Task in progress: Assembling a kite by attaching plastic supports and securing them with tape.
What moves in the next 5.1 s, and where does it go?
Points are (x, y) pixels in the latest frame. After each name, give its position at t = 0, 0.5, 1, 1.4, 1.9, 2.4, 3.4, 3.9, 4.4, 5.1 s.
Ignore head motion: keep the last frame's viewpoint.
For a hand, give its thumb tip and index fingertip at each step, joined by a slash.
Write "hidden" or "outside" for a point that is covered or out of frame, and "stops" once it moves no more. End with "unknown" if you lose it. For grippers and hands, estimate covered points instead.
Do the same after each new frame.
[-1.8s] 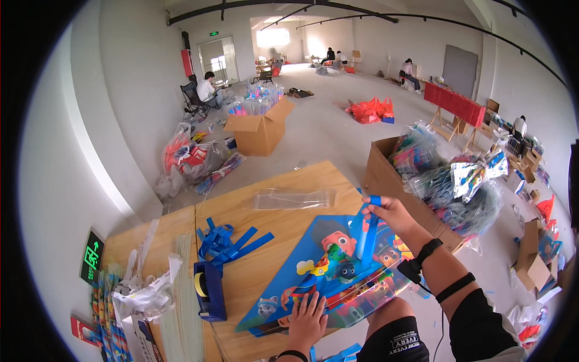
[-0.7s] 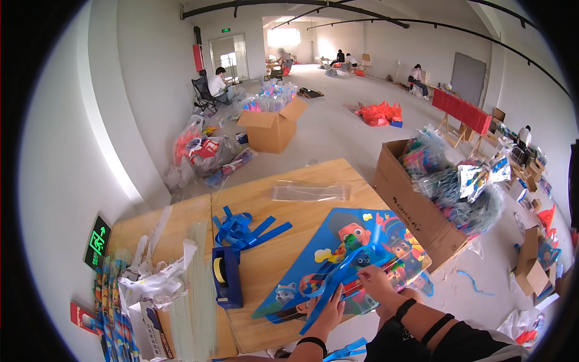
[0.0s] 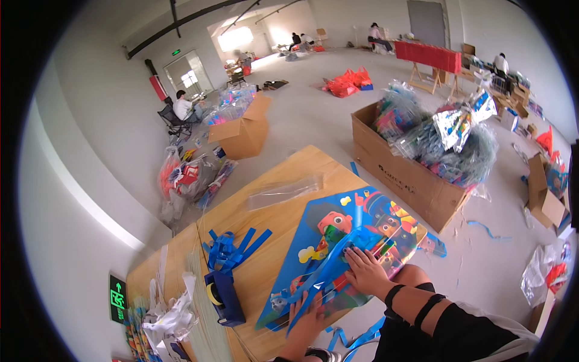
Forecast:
blue ribbon kite tail: (331, 262) (328, 261) (325, 260) (323, 261) (323, 264) (323, 268) (323, 273) (323, 272) (327, 269) (329, 265)
left hand: (322, 315)/(316, 295) (313, 292)/(306, 288) (301, 291)/(293, 290) (296, 291)/(289, 290) (290, 298)/(283, 295) (288, 312)/(278, 320) (284, 304)/(283, 305) (285, 307)/(282, 304) (284, 308)/(279, 306) (289, 302)/(287, 298)

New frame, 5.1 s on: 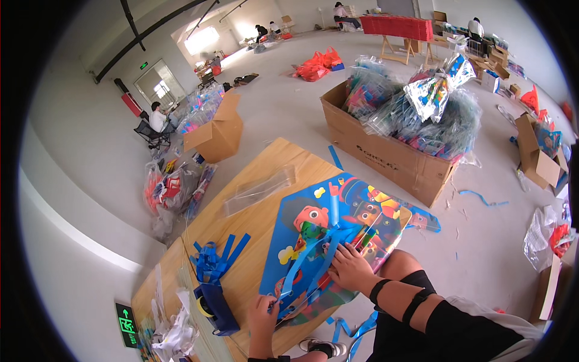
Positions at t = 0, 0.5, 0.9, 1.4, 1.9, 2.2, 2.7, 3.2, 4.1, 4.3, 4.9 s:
blue ribbon kite tail: (311, 262) (315, 266) (321, 256) (322, 256) (321, 259) (321, 259) (319, 262) (320, 261) (317, 258) (318, 256) (314, 269)
left hand: (277, 305)/(274, 302) (273, 322)/(274, 318) (311, 277)/(298, 270) (311, 279)/(305, 279) (316, 290)/(306, 286) (315, 289)/(302, 282) (302, 292)/(298, 289) outside (297, 291)/(284, 282) (310, 286)/(300, 281) (278, 304)/(281, 297)

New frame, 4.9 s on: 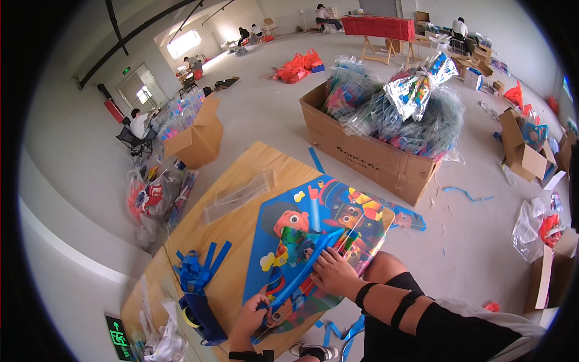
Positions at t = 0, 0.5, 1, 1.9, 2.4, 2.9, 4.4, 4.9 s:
left hand: (264, 310)/(266, 303) (260, 304)/(258, 303) (261, 306)/(260, 310) (261, 305)/(254, 309) (267, 310)/(269, 303) (273, 310)/(275, 302) (285, 304)/(279, 294) (307, 299)/(286, 288)
right hand: (314, 277)/(314, 261) (313, 276)/(312, 257) (313, 276)/(312, 257) (313, 277)/(312, 257) (314, 277)/(313, 257) (314, 276)/(313, 256) (311, 275)/(305, 254) (313, 274)/(306, 252)

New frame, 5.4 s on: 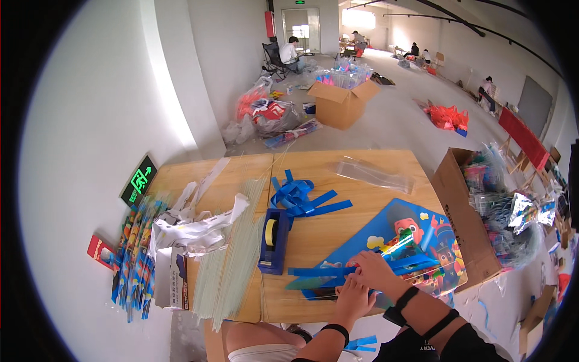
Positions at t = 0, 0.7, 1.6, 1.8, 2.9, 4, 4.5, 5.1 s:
blue ribbon kite tail: (348, 271) (368, 261) (381, 267) (381, 267) (381, 265) (384, 264) (381, 265) (376, 266)
left hand: (375, 293)/(370, 275) (376, 292)/(370, 272) (369, 294)/(364, 274) (369, 295)/(363, 273) (369, 293)/(362, 272) (364, 290)/(361, 269) (365, 295)/(359, 270) (360, 283)/(356, 272)
right hand: (354, 274)/(354, 263) (369, 259)/(368, 250) (391, 263)/(396, 258) (391, 263)/(396, 258) (379, 281)/(382, 265) (379, 285)/(386, 264) (380, 294)/(387, 265) (388, 280)/(387, 267)

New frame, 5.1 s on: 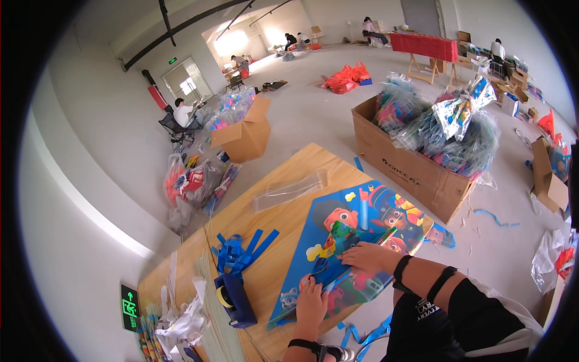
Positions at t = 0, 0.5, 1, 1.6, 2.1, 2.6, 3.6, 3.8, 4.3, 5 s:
blue cartoon-printed kite: (348, 267) (344, 266) (344, 267) (343, 271) (346, 264) (342, 260) (337, 258) (332, 259) (319, 253) (281, 277)
left hand: (327, 291)/(319, 284) (317, 288)/(313, 282) (315, 288)/(311, 279) (344, 285)/(333, 270) (333, 289)/(327, 276) (323, 281)/(319, 274) (336, 275)/(322, 260) (327, 272)/(323, 262) (342, 274)/(342, 262) (314, 315)/(312, 310)
right hand: (353, 273)/(345, 262) (343, 263)/(342, 261) (348, 260)/(344, 258) (353, 267)/(342, 258) (363, 264)/(349, 256) (355, 256)/(352, 251) (341, 261)/(334, 250) (342, 262)/(333, 253) (345, 255)/(344, 248) (324, 312)/(321, 299)

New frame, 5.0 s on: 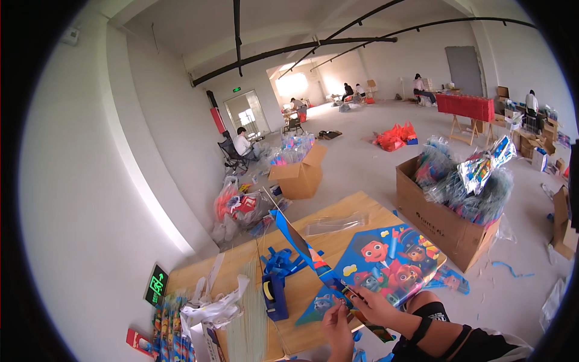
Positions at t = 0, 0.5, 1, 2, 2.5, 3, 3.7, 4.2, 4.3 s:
blue cartoon-printed kite: (326, 274) (320, 290) (305, 318) (290, 312) (286, 318) (289, 315) (299, 296) (306, 286) (291, 293)
left hand: (343, 308)/(342, 305) (347, 310)/(344, 307) (334, 318)/(339, 311) (324, 323)/(328, 316) (319, 329)/(324, 322) (323, 327)/(327, 321) (345, 328)/(344, 314) (344, 330)/(340, 327) (337, 328)/(333, 323)
right hand: (353, 301)/(352, 292) (353, 311)/(355, 302) (359, 324)/(358, 316) unknown

